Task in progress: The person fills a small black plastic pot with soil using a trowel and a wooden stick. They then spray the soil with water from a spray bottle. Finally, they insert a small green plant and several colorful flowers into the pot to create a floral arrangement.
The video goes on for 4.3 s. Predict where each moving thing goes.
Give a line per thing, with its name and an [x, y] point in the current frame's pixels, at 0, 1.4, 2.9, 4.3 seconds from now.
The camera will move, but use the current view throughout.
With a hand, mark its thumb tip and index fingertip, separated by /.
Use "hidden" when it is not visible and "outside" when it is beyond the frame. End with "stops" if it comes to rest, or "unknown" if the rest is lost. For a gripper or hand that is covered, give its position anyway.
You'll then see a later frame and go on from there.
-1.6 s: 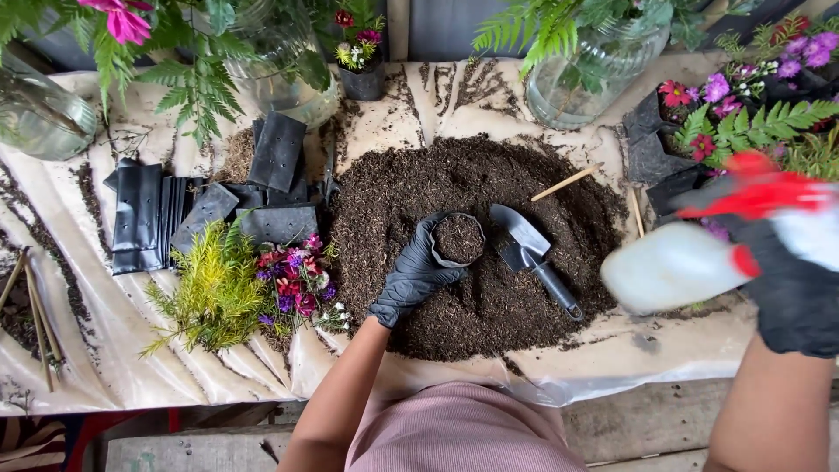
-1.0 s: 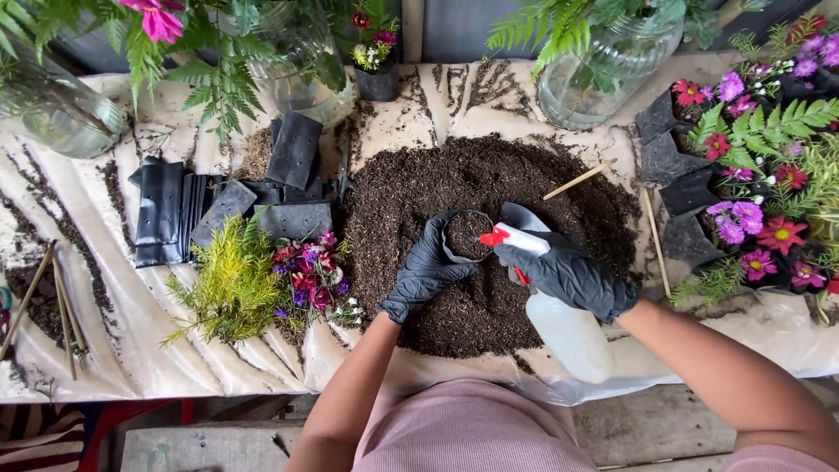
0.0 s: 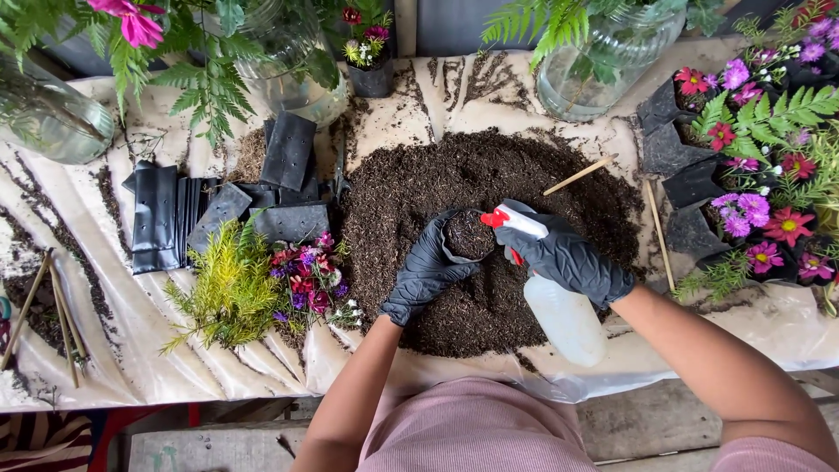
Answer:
white spray bottle with red nozzle: [554, 294] [578, 320] [569, 321] [541, 300]
right hand: [494, 227]/[502, 215] [502, 238]/[497, 249] [504, 252]/[497, 251] [497, 212]/[482, 226]

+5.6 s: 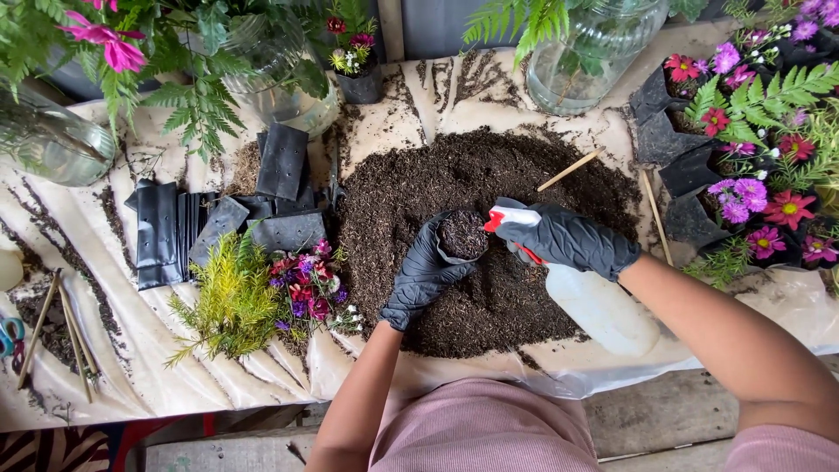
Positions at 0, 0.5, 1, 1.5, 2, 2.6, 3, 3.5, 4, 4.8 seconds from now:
white spray bottle with red nozzle: [581, 288] [579, 289] [556, 299] [573, 284] [556, 302] [582, 308] [561, 293] [563, 302] [571, 308] [616, 292]
right hand: [501, 228]/[505, 235] [494, 229]/[489, 228] [474, 220]/[467, 224] [496, 211]/[487, 213] [480, 216]/[470, 212] [507, 212]/[497, 223] [499, 229]/[492, 222] [499, 239]/[497, 235] [492, 235]/[487, 220] [587, 250]/[586, 231]

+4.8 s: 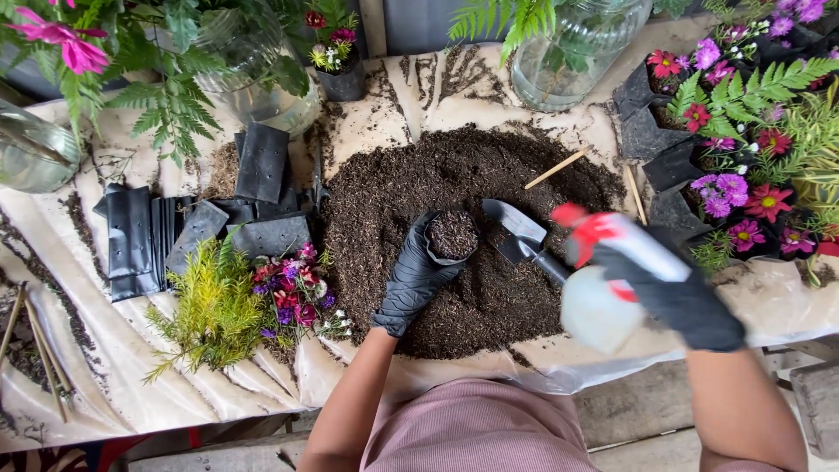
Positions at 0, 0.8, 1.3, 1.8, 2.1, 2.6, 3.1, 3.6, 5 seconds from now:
white spray bottle with red nozzle: [607, 291] [642, 116] [634, 122] stops
yellow-green plant sprig: hidden hidden hidden hidden hidden [313, 273] [460, 244] [467, 204] [449, 217]
left hand: [463, 266]/[435, 211] [333, 319]/[341, 307] [213, 325]/[191, 316] [223, 335]/[223, 335] [182, 329]/[185, 337] [322, 305]/[300, 307] [454, 286]/[432, 262] [459, 253]/[441, 230] [442, 233]/[433, 221]
right hand: [577, 249]/[575, 229] [671, 67]/[674, 47] [682, 175]/[704, 191] [615, 236]/[619, 215] [563, 254]/[565, 243] [466, 322]/[469, 300] [496, 249]/[451, 254] [473, 219]/[493, 198] [461, 225]/[462, 211]

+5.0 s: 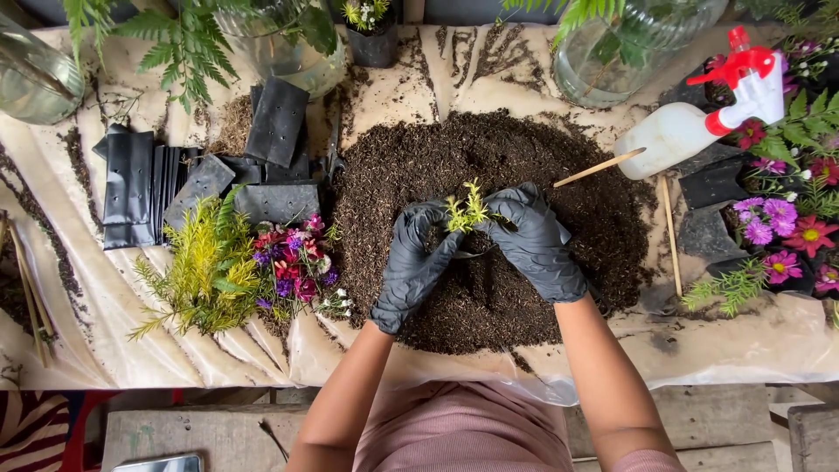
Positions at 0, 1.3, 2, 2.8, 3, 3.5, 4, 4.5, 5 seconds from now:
small green fern frond: hidden hidden [209, 196] [422, 250] [473, 272] [532, 146] [498, 161] [470, 173] [482, 168]
left hand: [460, 226]/[452, 213] [284, 271]/[275, 251] [213, 216]/[202, 212] [428, 281]/[412, 263] [428, 295]/[399, 243] [464, 246]/[429, 191] [462, 220]/[444, 180] [406, 225]/[401, 201] [438, 227]/[442, 201]
right hand: [478, 220]/[482, 205] [531, 248]/[522, 247] [543, 252]/[529, 267] [420, 318]/[423, 278] [437, 308]/[449, 281] [505, 171]/[513, 145] [491, 187]/[493, 167] [470, 195]/[476, 180] [465, 191]/[474, 170]

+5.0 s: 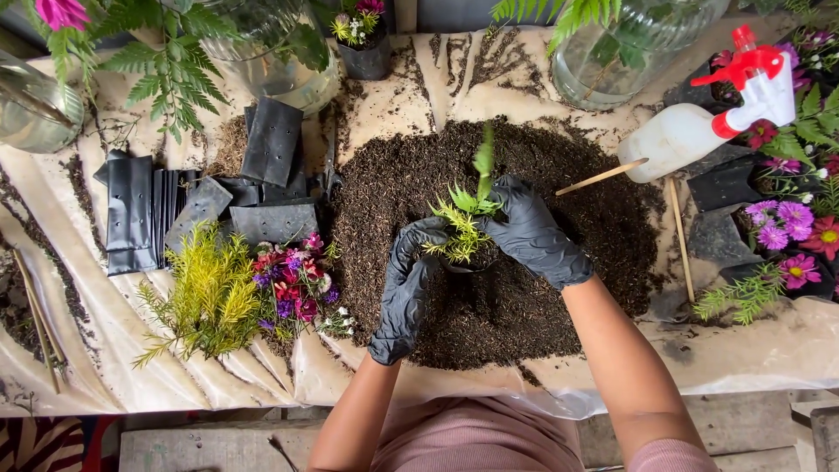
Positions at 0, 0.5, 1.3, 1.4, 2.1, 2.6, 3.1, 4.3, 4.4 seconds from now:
magenta daisy flower: hidden hidden hidden hidden [349, 256] [499, 303] [510, 248] [486, 245] [486, 247]
left hand: [434, 255]/[438, 227] [439, 271]/[434, 241] [285, 283]/[279, 274] [283, 280]/[279, 275] [330, 286]/[327, 293] [471, 323]/[463, 305] [475, 281]/[432, 235] [477, 281]/[439, 239] [484, 279]/[446, 237]
right hand: [462, 212]/[471, 191] [469, 228]/[475, 201] [518, 297]/[516, 293] [506, 292]/[513, 287] [468, 319]/[482, 296] [508, 305]/[509, 293] [486, 251]/[507, 242] stops

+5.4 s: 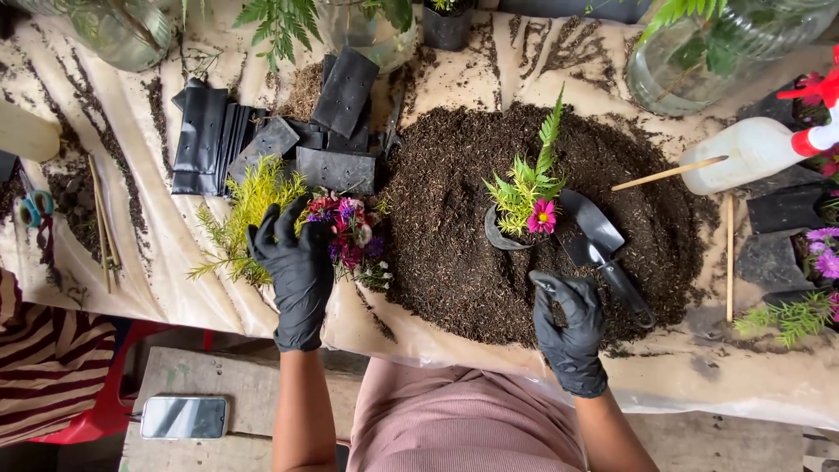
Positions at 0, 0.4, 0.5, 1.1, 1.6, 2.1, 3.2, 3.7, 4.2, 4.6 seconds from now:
pale pink pompom flower: hidden [469, 266] [501, 276] [554, 251] [543, 239] [538, 239] [543, 245] stops
pale pink pompom flower: hidden hidden hidden [492, 329] [488, 330] [485, 330] [498, 293] [479, 251] [483, 187] [504, 202]
left hand: [335, 230]/[322, 236] [435, 246]/[436, 262] [475, 263]/[477, 258] [492, 264]/[496, 257] [475, 375]/[496, 330] [478, 360]/[492, 323] [501, 336]/[517, 318] [488, 262]/[483, 242] [464, 206]/[454, 188] [483, 217]/[474, 192]
right hand: [535, 285]/[545, 279] [462, 284]/[474, 260] [487, 282]/[494, 261] [539, 247]/[560, 244] [534, 237]/[542, 232] [530, 237]/[538, 232] [502, 329]/[504, 296] [512, 319]/[526, 284] [511, 317]/[522, 290] [512, 316]/[519, 288]

